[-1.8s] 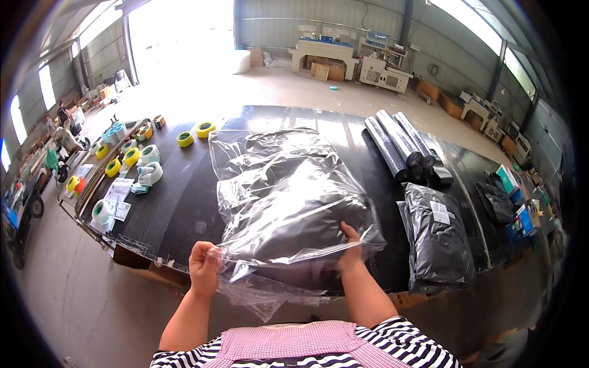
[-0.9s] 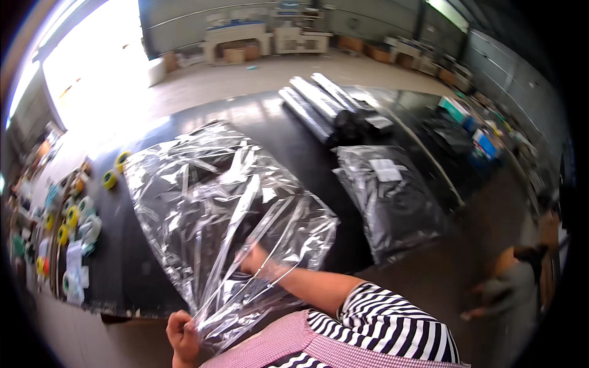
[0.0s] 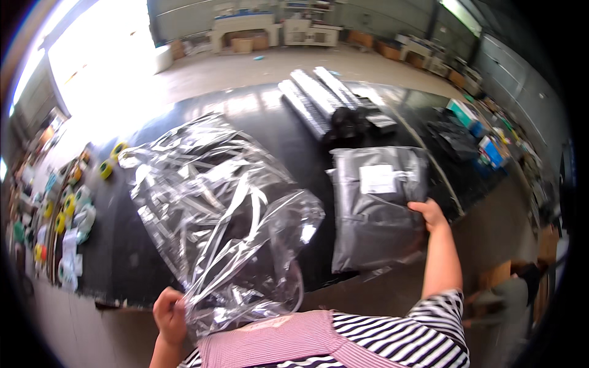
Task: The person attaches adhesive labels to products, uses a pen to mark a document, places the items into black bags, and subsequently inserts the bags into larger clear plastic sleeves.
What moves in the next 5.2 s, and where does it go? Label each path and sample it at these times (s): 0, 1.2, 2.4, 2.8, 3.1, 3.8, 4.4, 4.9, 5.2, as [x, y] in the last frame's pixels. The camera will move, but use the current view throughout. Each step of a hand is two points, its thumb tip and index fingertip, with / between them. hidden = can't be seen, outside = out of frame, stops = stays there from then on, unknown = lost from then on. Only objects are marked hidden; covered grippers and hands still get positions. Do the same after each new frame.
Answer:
large clear plastic sleeve: [221, 221] [170, 201] [165, 217] [158, 211] [167, 196] [181, 195] [207, 196] [206, 193] [201, 198]
black bagged package with label: [379, 207] [252, 253] [201, 203] [196, 196] [190, 159] [181, 158] [185, 153] stops
black bagged package with label: hidden [381, 209] [381, 209] [381, 209] [381, 209] [381, 209] [381, 209] [368, 221] [357, 233]
left hand: [184, 299]/[182, 303] [162, 263]/[164, 256] [170, 318]/[171, 315] [164, 322]/[163, 322] [178, 327]/[182, 326] [168, 321]/[174, 327] [163, 302]/[172, 308] [173, 297]/[177, 299] [165, 285]/[176, 288]
right hand: [411, 206]/[407, 198] [296, 204]/[283, 211] [230, 172]/[222, 170] [215, 194]/[211, 192] [202, 161]/[200, 160] [184, 159]/[184, 159] [335, 256]/[324, 241] [401, 221]/[396, 223] [394, 246]/[387, 233]

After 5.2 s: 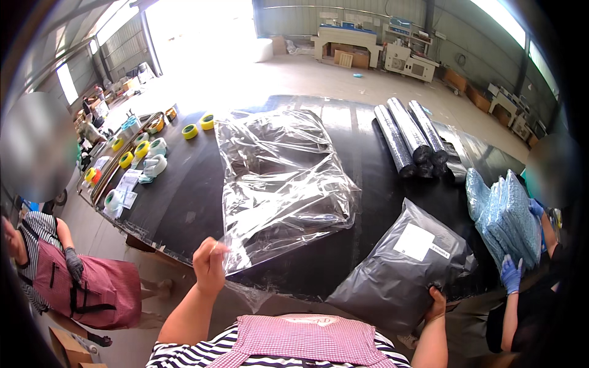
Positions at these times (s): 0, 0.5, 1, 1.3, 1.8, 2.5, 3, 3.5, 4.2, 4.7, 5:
large clear plastic sleeve: [283, 184] [247, 188] [234, 187] [246, 180] [248, 180] [259, 191] [267, 191] [259, 185] [275, 192] [289, 197] [276, 217]
black bagged package with label: [405, 267] [386, 223] [279, 288] [276, 271] [282, 262] [277, 192] [274, 195] [262, 183] [270, 183] [281, 194] [281, 194]
left hand: [217, 245]/[226, 253] [218, 208]/[224, 207] [199, 242]/[202, 236] [188, 217]/[192, 215] [199, 245]/[192, 241] [219, 272]/[216, 275] [225, 287]/[221, 288] [203, 280]/[202, 281] [229, 283]/[222, 281] [211, 272]/[205, 266] [168, 257]/[169, 259]
right hand: [432, 290]/[429, 277] [366, 265]/[356, 241] [326, 271]/[310, 259] [318, 259]/[305, 252] [325, 227]/[313, 222] [275, 182]/[267, 179] [242, 250]/[243, 230] [228, 210]/[236, 182] [267, 210]/[277, 184] [367, 261]/[368, 260] [367, 296]/[371, 303]

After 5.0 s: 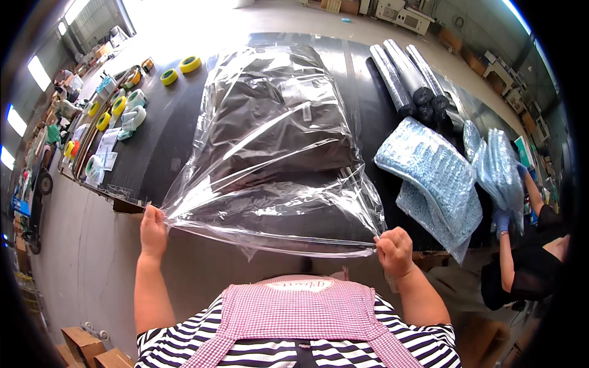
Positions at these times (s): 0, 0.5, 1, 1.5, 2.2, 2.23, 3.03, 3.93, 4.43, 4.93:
large clear plastic sleeve: [276, 152] [273, 165] [274, 149] [264, 146] [268, 147] [269, 148] [275, 143] [278, 143] [279, 151] [272, 154]
black bagged package with label: [278, 129] [278, 129] [278, 129] [265, 174] [276, 187] stops
thin adhesive backing strip: hidden hidden hidden hidden hidden hidden [364, 161] [364, 150] [275, 104] [169, 137]
left hand: [157, 214]/[158, 216] [171, 252]/[172, 245] [194, 219]/[206, 208] [162, 185]/[169, 198] [170, 148]/[164, 148] [174, 151]/[168, 151] [365, 152]/[360, 153] [364, 149]/[360, 152] [238, 57]/[241, 56] [126, 105]/[127, 106]
right hand: [377, 240]/[382, 247] [387, 247]/[390, 242] [358, 207]/[348, 196] [373, 182]/[358, 195] [361, 165]/[360, 169] [359, 166]/[358, 170] [361, 151]/[367, 156] [362, 147]/[367, 155] [354, 163]/[359, 170] [364, 175]/[371, 172]

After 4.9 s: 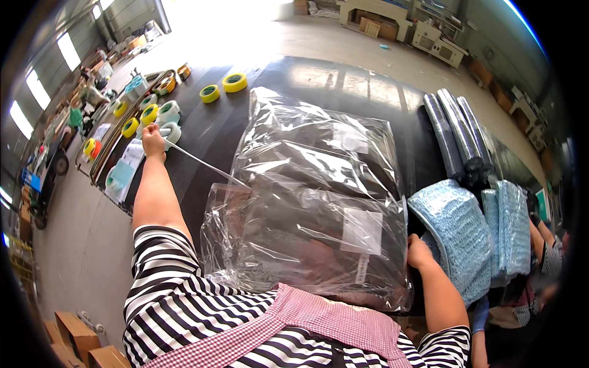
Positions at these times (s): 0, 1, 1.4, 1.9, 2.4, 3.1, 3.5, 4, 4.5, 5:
thin adhesive backing strip: [204, 164] [103, 217] [133, 204] stops
left hand: [158, 122]/[160, 124] [108, 218]/[107, 220] [179, 210]/[176, 192] [296, 201]/[287, 173] [321, 144]/[309, 123] unknown
right hand: [407, 242]/[413, 238] [234, 235]/[236, 204] [379, 233]/[397, 197] [377, 201]/[392, 182] [348, 150]/[357, 134] [346, 145]/[355, 133] unknown

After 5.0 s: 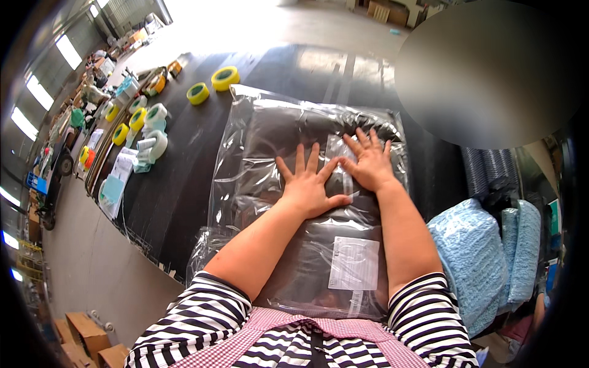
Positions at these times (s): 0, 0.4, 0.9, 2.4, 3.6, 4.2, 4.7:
left hand: [348, 201]/[336, 156] [354, 200]/[340, 157] [197, 204]/[194, 184] [131, 212]/[133, 202] [122, 202]/[123, 193] stops
right hand: [340, 159]/[348, 136] [346, 160]/[352, 136] [406, 169]/[417, 149] [132, 188]/[136, 178] [140, 197]/[145, 190] [142, 191]/[144, 187] [142, 188]/[144, 187]

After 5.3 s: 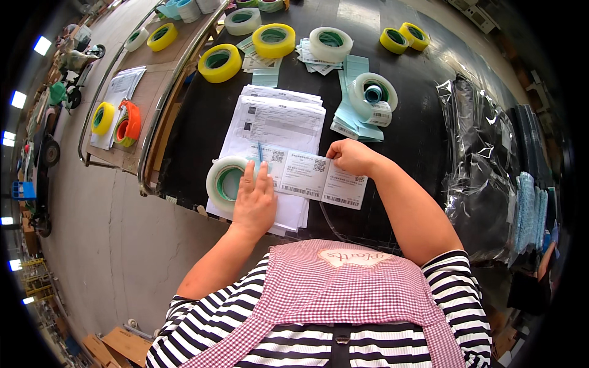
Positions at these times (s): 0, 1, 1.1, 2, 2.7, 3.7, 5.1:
strip of shipping labels: [320, 178] [319, 178] [320, 178] [320, 178] [326, 181] [328, 179] [335, 200]
left hand: [273, 196]/[268, 177] [272, 196]/[267, 177] [273, 196]/[268, 177] [274, 196]/[268, 177] [275, 196]/[269, 177] [273, 195]/[267, 176] [326, 184]/[331, 172]
right hand: [340, 163]/[329, 162] [342, 162]/[328, 160] [342, 162]/[328, 160] [342, 163]/[329, 161] [344, 170]/[350, 170] [348, 170]/[351, 169] [357, 186]/[361, 185]

